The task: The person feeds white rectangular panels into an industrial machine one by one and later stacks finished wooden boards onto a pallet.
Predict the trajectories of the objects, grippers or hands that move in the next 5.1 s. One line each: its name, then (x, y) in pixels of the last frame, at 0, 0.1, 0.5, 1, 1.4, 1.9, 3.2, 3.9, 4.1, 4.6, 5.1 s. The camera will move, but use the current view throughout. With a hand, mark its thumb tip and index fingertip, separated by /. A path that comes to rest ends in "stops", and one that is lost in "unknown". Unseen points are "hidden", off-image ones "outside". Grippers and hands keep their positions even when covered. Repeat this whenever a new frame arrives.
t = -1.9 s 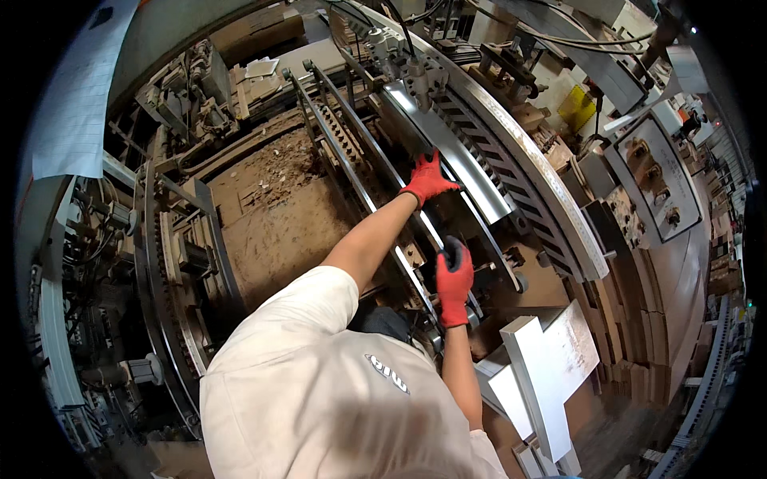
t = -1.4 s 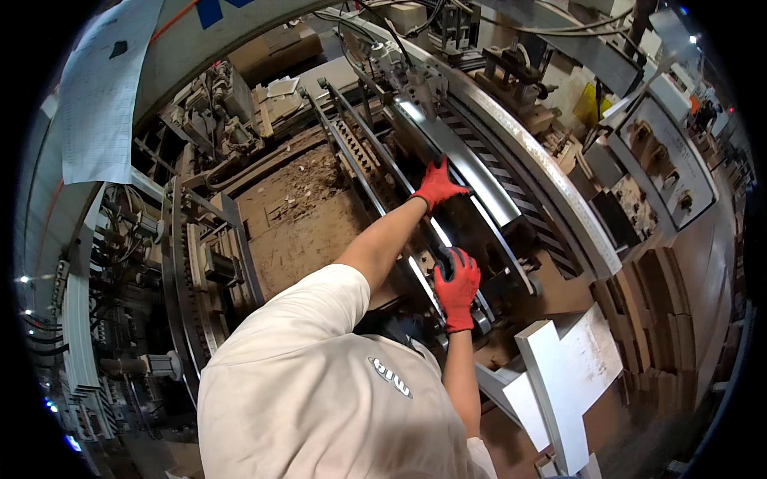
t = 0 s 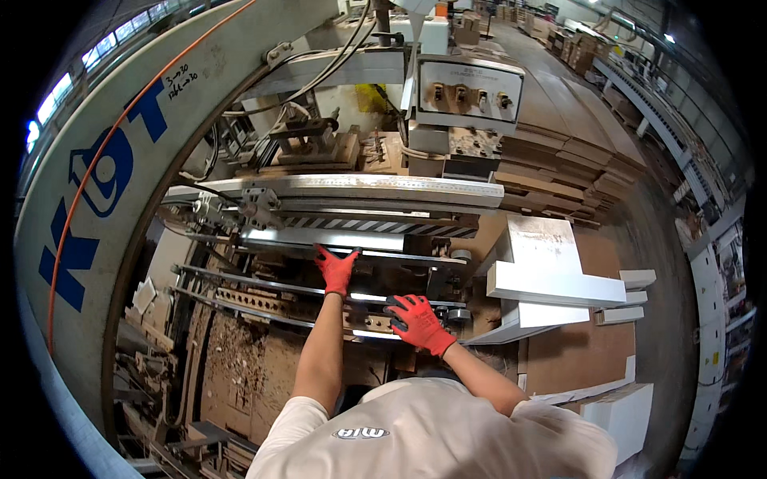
white rectangular panel: (324, 239) (322, 236) (324, 235) (324, 234) (324, 235) (321, 236) (296, 300) (238, 302) stops
white rectangular panel: (560, 284) (560, 284) (560, 284) (560, 284) (560, 284) (560, 284) (560, 284) (561, 285) (558, 276) (386, 284) (352, 241)
left hand: (357, 251)/(311, 244) (359, 250)/(313, 243) (360, 249)/(315, 242) (358, 249)/(314, 242) (355, 250)/(310, 241) (352, 251)/(309, 242) (315, 317)/(303, 318) (248, 316)/(226, 325) (305, 300)/(276, 292) (376, 281)/(385, 291) (323, 235)/(299, 250)
right hand: (395, 326)/(391, 308) (395, 326)/(393, 308) (397, 325)/(394, 306) (396, 324)/(394, 306) (393, 325)/(393, 305) (393, 303)/(394, 285) (461, 323)/(456, 301) (561, 303)/(562, 274) (555, 298)/(559, 266) (445, 305)/(450, 274) (442, 254)/(442, 247)

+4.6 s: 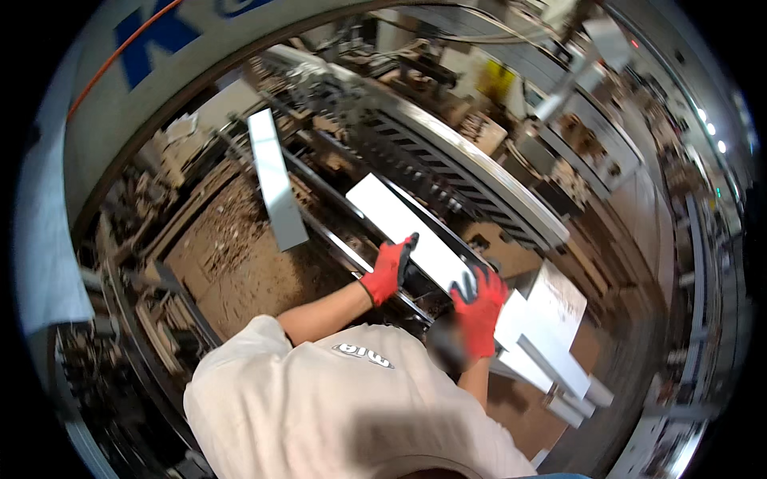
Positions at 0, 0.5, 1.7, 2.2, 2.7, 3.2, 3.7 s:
white rectangular panel: (422, 243) (411, 189) (394, 166) (393, 171) (387, 176) (385, 170) (386, 169)
left hand: (416, 235)/(416, 248) (389, 168)/(358, 168) (406, 195)/(371, 164) (394, 192)/(362, 159) (391, 192)/(359, 163) (392, 191)/(360, 158) (399, 191)/(365, 161)
right hand: (458, 294)/(480, 271) (476, 252)/(480, 246) (462, 218)/(465, 226) (408, 273)/(411, 258) (406, 280)/(409, 265) (415, 269)/(417, 255) (419, 265)/(423, 251)

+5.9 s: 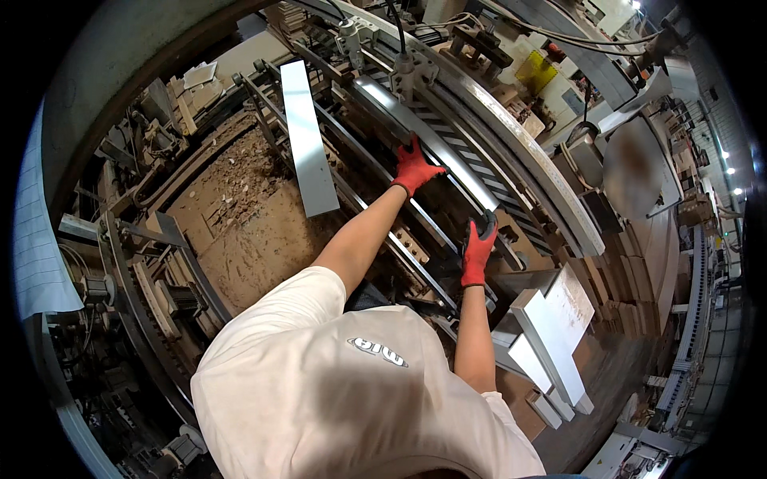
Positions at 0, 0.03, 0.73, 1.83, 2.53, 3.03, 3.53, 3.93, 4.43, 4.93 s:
white rectangular panel: (431, 141) (431, 141) (435, 135) (302, 121) (300, 113) (304, 137) stops
white rectangular panel: (554, 347) (554, 347) (554, 347) (554, 347) (550, 344) (533, 311) (485, 242) (449, 175) (432, 144) (437, 141)
left hand: (444, 171)/(409, 132) (444, 171)/(409, 132) (447, 162)/(407, 134) (316, 161)/(296, 147) (343, 159)/(320, 122) (481, 259)/(489, 248) (412, 172)/(423, 181) (421, 151)/(399, 137) (404, 121)/(381, 109) (436, 165)/(401, 128)
right hand: (470, 221)/(488, 212) (470, 221)/(488, 212) (479, 218)/(488, 209) (452, 292)/(469, 276) (540, 348)/(561, 325) (502, 294)/(529, 272) (522, 313)/(535, 309) (504, 249)/(510, 244) (485, 203)/(484, 202) (489, 207)/(488, 201)

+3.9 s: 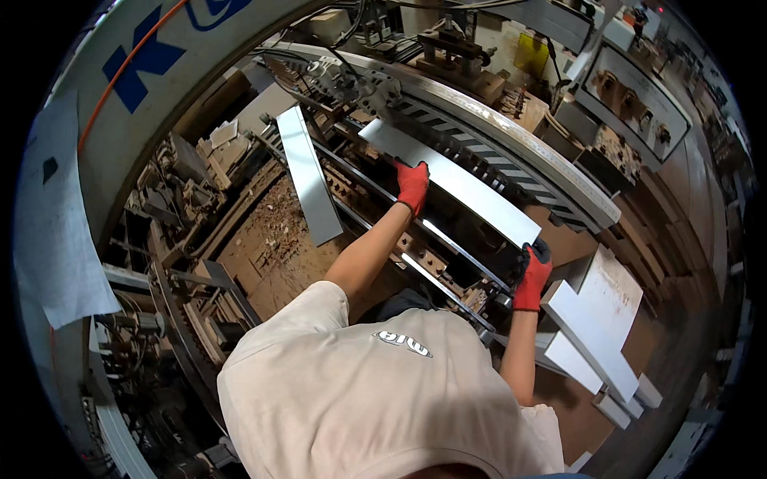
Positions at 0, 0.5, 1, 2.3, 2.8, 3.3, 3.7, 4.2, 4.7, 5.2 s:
white rectangular panel: (455, 180) (435, 153) (435, 149) (426, 155) (418, 151) (432, 159) (434, 157) (430, 153) stops
left hand: (425, 163)/(404, 153) (404, 138)/(383, 131) (442, 173)/(403, 145) (417, 166)/(386, 142) (406, 161)/(378, 135) (426, 169)/(400, 143) (441, 174)/(402, 145) stops
right hand: (528, 244)/(534, 238) (501, 201)/(502, 199) (502, 203)/(501, 197) (429, 242)/(437, 226) (425, 241)/(434, 228) (434, 244)/(441, 227) (446, 245)/(451, 230) (456, 239)/(460, 224) (480, 220)/(496, 206) (485, 206)/(500, 196)

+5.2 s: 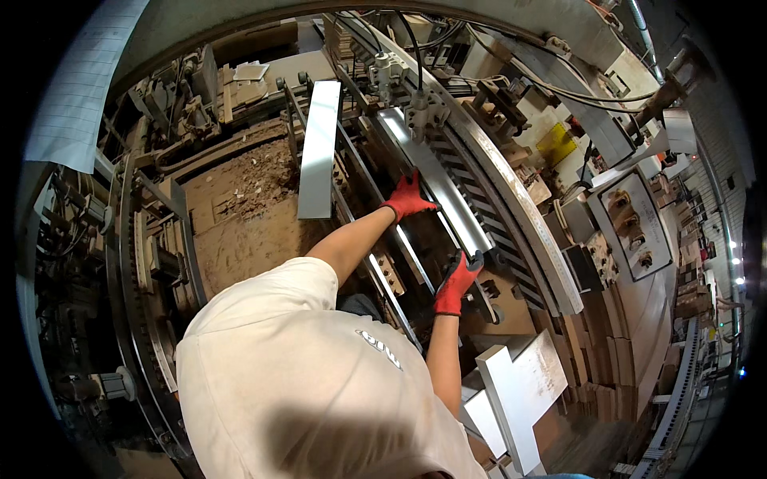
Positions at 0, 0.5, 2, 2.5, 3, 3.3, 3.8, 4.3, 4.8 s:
white rectangular panel: (440, 180) (434, 192) (511, 265) (514, 262) (536, 312) (532, 318) (517, 293) (479, 310) (453, 309)
left hand: (436, 208)/(413, 167) (421, 183)/(419, 192) (413, 172)/(443, 167) (415, 182)/(428, 174) (362, 149)/(374, 143) (371, 146)/(386, 149) (353, 134)/(370, 135) (327, 124)/(339, 127) (364, 159)/(362, 136)
right hand: (462, 252)/(477, 249) (456, 264)/(456, 271) (560, 441)/(578, 436) (549, 422)/(571, 425) (576, 410)/(577, 384) (571, 407)/(571, 372) (554, 377)/(548, 360) (526, 380)/(528, 370) (482, 406)/(505, 376)

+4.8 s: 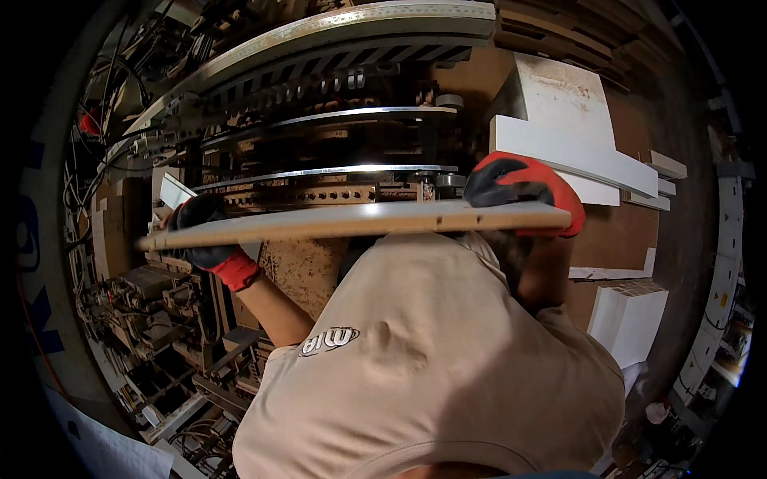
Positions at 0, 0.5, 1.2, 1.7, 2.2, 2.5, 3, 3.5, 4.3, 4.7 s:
white rectangular panel: (348, 220) (347, 193) (335, 217) (210, 228) (214, 198) (206, 214) (204, 204) (205, 215) stops
white rectangular panel: (578, 153) (578, 153) (578, 153) (578, 153) (578, 153) (578, 153) (579, 152) (385, 137) (293, 111) (289, 100)
left hand: (203, 213)/(185, 208) (175, 227)/(183, 211) (182, 226)/(187, 212) (200, 207)/(179, 229) (221, 181)/(201, 195) (211, 196)/(194, 208) (216, 187)/(180, 202) (367, 144)/(372, 137) (254, 120)/(238, 132) (275, 110)/(246, 126)
right hand: (516, 240)/(494, 193) (514, 212)/(491, 190) (466, 262)/(449, 233) (398, 234)/(366, 192) (437, 212)/(417, 169) (558, 161)/(559, 115) (589, 176)/(588, 139) (408, 168)/(387, 126) (397, 113)/(399, 95) (392, 92)/(387, 92)

